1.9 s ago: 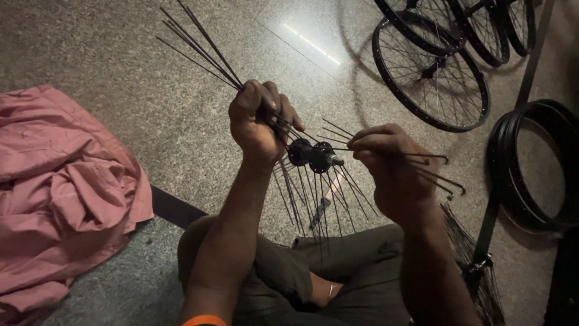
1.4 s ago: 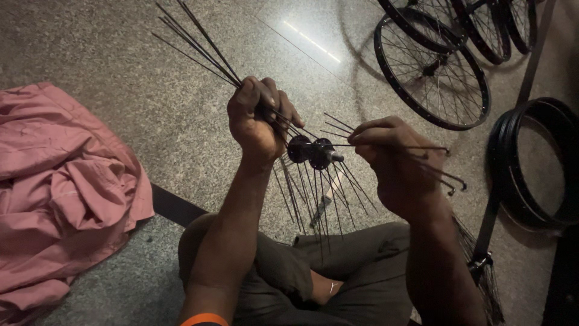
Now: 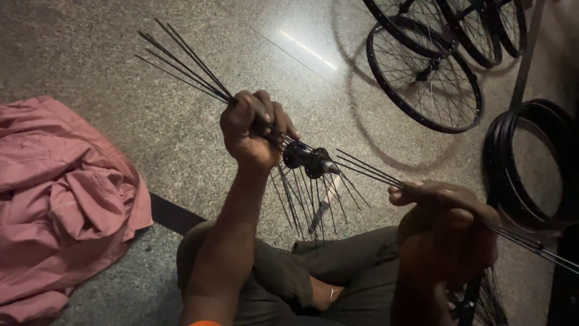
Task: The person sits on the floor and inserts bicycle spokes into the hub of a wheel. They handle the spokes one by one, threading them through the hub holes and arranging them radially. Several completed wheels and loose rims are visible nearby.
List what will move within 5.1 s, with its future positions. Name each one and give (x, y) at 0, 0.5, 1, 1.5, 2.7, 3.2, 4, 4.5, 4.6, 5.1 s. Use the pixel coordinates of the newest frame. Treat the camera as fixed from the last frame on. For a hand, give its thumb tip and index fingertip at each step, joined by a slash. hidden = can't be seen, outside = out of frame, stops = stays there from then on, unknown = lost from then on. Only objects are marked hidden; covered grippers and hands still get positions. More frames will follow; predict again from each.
black wheel hub with spokes: (306, 158) (309, 161) (308, 163) (309, 163) (299, 172) (300, 174) (269, 152) (268, 142) (268, 139) (263, 139)
bunch of loose black spokes: (452, 208) (394, 207) (441, 170) (430, 210) (440, 209) (378, 177) hidden hidden hidden hidden
left hand: (238, 101)/(258, 120) (242, 101)/(259, 120) (242, 99)/(261, 116) (241, 98)/(260, 116) (263, 82)/(270, 104) (267, 86)/(271, 107) (198, 96)/(210, 111) (173, 86)/(198, 102) (166, 85)/(197, 106) (159, 86)/(189, 101)
right hand: (463, 217)/(445, 190) (363, 199)/(365, 180) (447, 189)/(446, 164) (426, 211)/(414, 189) (420, 200)/(411, 178) (348, 165)/(343, 161) (301, 226)/(298, 216) (274, 224)/(277, 214) (283, 214)/(289, 200) (276, 189)/(279, 182)

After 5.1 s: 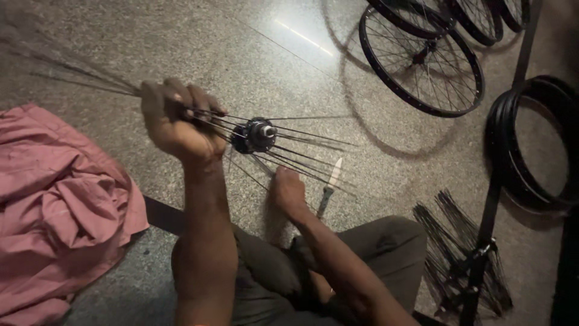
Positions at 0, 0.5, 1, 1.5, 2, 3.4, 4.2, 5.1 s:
black wheel hub with spokes: (254, 136) (259, 148) (303, 164) (323, 186) (323, 188) (320, 182) (320, 184) (328, 177)
bunch of loose black spokes: hidden (374, 170) (414, 202) (472, 204) (475, 230) (448, 191) (389, 184) (454, 210)
left hand: (139, 89)/(172, 103) (157, 83)/(186, 100) (211, 111)/(236, 128) (236, 134)/(259, 149) (239, 134)/(261, 149) (239, 129)/(262, 144) (238, 133)/(259, 147) (235, 136)/(260, 149)
right hand: (278, 182)/(281, 175) (370, 162)/(366, 161) (402, 205)/(399, 201) (463, 209)/(454, 203) (441, 216)/(435, 208) (421, 186)/(405, 182) (380, 184)/(381, 187) (447, 204)/(426, 196)

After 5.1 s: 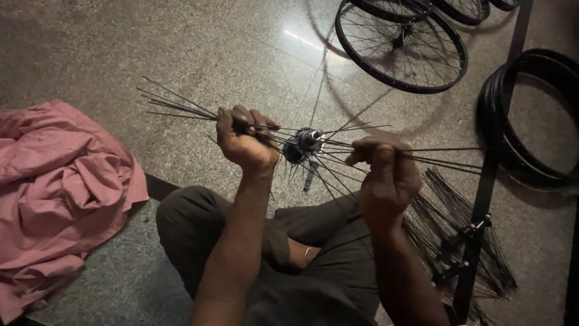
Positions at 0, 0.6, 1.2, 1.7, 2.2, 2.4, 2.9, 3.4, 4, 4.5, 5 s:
black wheel hub with spokes: (303, 145) (298, 137) (282, 126) (278, 129) stops
bunch of loose black spokes: (403, 154) (403, 145) (352, 147) (347, 136) (363, 93) (366, 103) (315, 133) (346, 123) (360, 115) (357, 103) (357, 101)
left hand: (218, 110)/(240, 121) (217, 103)/(238, 115) (207, 98)/(228, 108) (206, 96)/(225, 106) (203, 98)/(224, 110) (203, 99)/(224, 109) (197, 102)/(220, 110) (201, 99)/(223, 108) (205, 98)/(227, 110) stops
right hand: (395, 149)/(377, 144) (387, 140)/(373, 139) (330, 138)/(324, 133) (323, 124)/(324, 129) (360, 95)/(344, 98) (350, 108)/(333, 111) (304, 126)/(301, 122) (331, 133)/(337, 87) (354, 115)/(344, 108) (339, 103)/(329, 106) (336, 105)/(327, 105)

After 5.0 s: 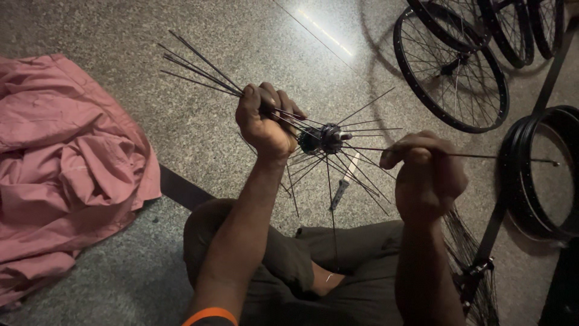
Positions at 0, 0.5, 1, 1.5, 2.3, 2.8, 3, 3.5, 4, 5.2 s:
black wheel hub with spokes: (321, 139) (298, 128) (275, 129) (290, 149) (306, 151) (308, 151) (309, 154) (309, 157) (312, 177) (379, 234)
single black spoke: hidden hidden hidden (369, 184) (422, 164) (415, 183) (380, 189) hidden hidden hidden
left hand: (248, 88)/(266, 107) (215, 84)/(239, 98) (197, 82)/(218, 96) (215, 77)/(237, 98) (251, 80)/(266, 102) (255, 82)/(270, 104) (257, 82)/(271, 106) (256, 86)/(268, 107) (284, 103)/(293, 130) (429, 203)/(409, 214)
right hand: (422, 152)/(405, 145) (396, 140)/(397, 134) (283, 177)/(285, 166) (368, 171)/(366, 169) (406, 162)/(422, 158) (437, 199)/(456, 171) (416, 188)/(412, 160) (354, 193)/(367, 167) (329, 147)/(315, 158) (423, 148)/(413, 138)

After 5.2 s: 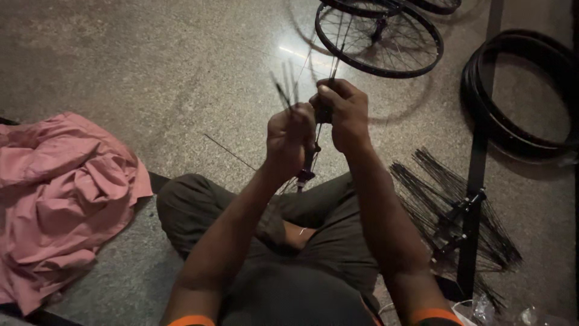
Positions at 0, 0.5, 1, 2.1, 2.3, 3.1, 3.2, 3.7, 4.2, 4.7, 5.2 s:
black wheel hub with spokes: (307, 163) (305, 155) (304, 151) (292, 167) (294, 165) (301, 157) (307, 150) (321, 143) (321, 147) (299, 145) (285, 149)
left hand: (298, 110)/(310, 133) (298, 109)/(307, 124) (302, 98)/(309, 116) (311, 120)/(313, 129) (309, 118)/(314, 123) (330, 122)/(313, 99) (303, 123)/(287, 109) (301, 147)/(296, 144) (303, 123)/(289, 131) (305, 145)/(297, 103) (285, 120)/(284, 108)
right hand: (321, 88)/(315, 85) (325, 98)/(330, 109) (325, 96)/(320, 87) (298, 105)/(293, 109) (303, 103)/(299, 96) (311, 127)/(302, 127) (333, 123)/(322, 120) (352, 119)/(345, 112) (340, 119)/(331, 111) (326, 106)/(317, 102) (293, 139)/(294, 101)

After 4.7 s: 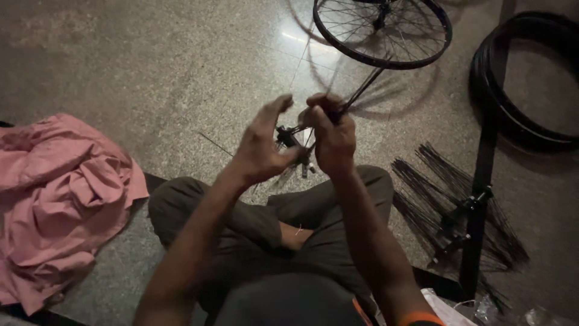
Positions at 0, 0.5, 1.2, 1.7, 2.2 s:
black wheel hub with spokes: (295, 147) (279, 152) (263, 165) (260, 161) (277, 158)
left hand: (301, 146)/(291, 104) (277, 122)/(276, 110) (264, 126)/(275, 113) (266, 117)/(274, 98) (273, 105)/(281, 90)
right hand: (321, 106)/(312, 102) (288, 141)/(289, 101) (283, 158)/(274, 151) (312, 127)/(307, 129) (314, 104)/(321, 97)

